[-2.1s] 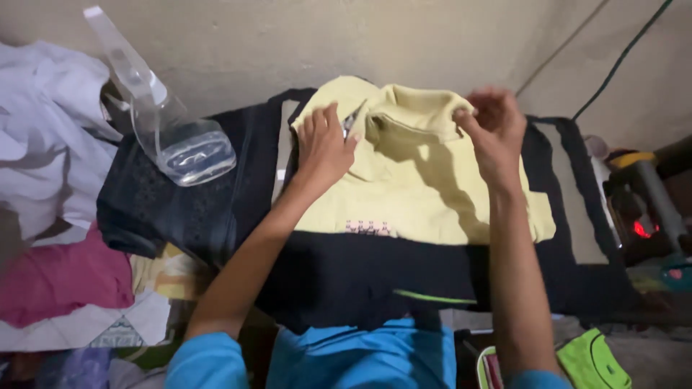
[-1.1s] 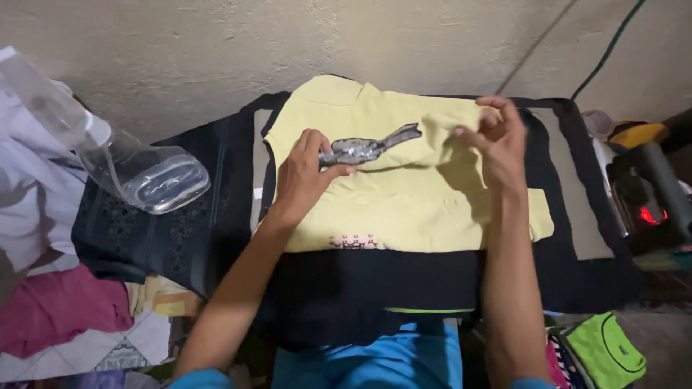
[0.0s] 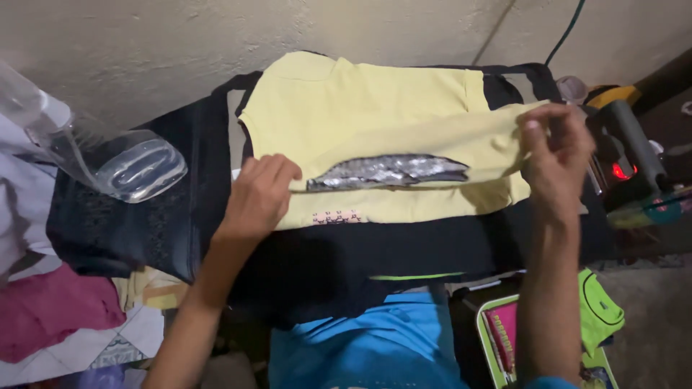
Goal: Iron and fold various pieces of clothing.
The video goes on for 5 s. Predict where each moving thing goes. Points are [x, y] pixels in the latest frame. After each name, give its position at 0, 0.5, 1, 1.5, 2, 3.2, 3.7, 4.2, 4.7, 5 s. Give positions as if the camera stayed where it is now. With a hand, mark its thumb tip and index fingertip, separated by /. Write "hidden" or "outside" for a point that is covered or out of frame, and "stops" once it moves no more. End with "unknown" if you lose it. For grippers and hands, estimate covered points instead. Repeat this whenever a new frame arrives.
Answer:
yellow long-sleeved shirt with cartoon print: [378, 143] [368, 143] [375, 143] [378, 140] [380, 154] [381, 165] [378, 172] [383, 170] [379, 166] [385, 173]
left hand: [289, 188]/[296, 173] [349, 209]/[345, 165] [297, 71]/[278, 66] [286, 50]/[279, 50] [334, 68]/[302, 72] [305, 134]/[296, 108] [275, 125]/[267, 113] [301, 133]/[283, 123] [322, 202]/[321, 139] [314, 196]/[326, 151]
right hand: [517, 128]/[519, 126] [452, 172]/[470, 135] [459, 90]/[457, 71] [502, 97]/[504, 78] [474, 164]/[477, 149] [458, 144]/[467, 119] [456, 144]/[465, 119] [435, 127]/[446, 107] [478, 169]/[485, 162] [541, 256]/[551, 248]

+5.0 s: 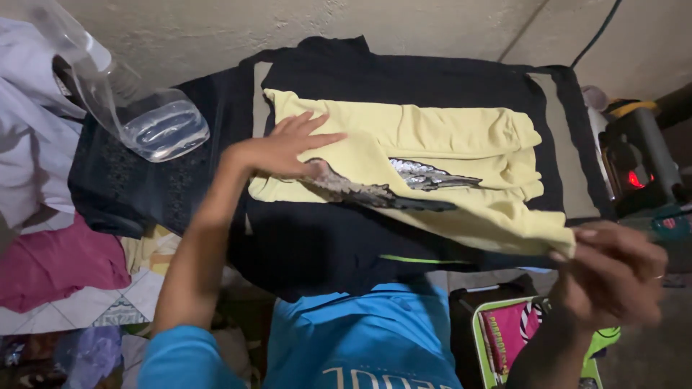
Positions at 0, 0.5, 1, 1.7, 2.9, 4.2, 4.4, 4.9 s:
yellow long-sleeved shirt with cartoon print: [400, 160] [395, 152] [395, 150] [417, 146] [332, 142] [436, 133] [434, 139] [441, 137]
electric clothes iron with grey handle: [634, 162] [634, 162] [634, 162] [634, 162] [634, 162] [634, 162] [634, 162] [624, 145]
left hand: [325, 180]/[339, 137] [329, 108]/[310, 91] [324, 110]/[291, 91] [419, 168]/[415, 125] [300, 160]/[279, 110] [434, 182]/[407, 123] [433, 190]/[393, 123] [439, 194]/[384, 134]
right hand: [553, 249]/[564, 242] [530, 130]/[550, 117] [469, 148]/[487, 118] [512, 122]/[536, 121] [376, 139]/[370, 141] [423, 148]/[435, 106] [437, 145]/[448, 102] [629, 128]/[661, 138]

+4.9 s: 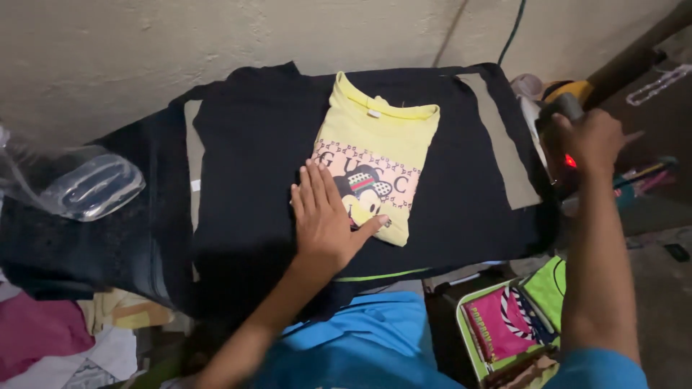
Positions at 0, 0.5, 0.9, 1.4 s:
yellow long-sleeved shirt with cartoon print: [374, 162] [363, 166] [356, 172] [360, 175]
electric clothes iron with grey handle: [554, 138] [447, 123] [365, 134] [337, 107]
right hand: [557, 119]/[587, 125] [456, 111]/[491, 105] [348, 124]/[390, 103] [316, 103]/[355, 81]

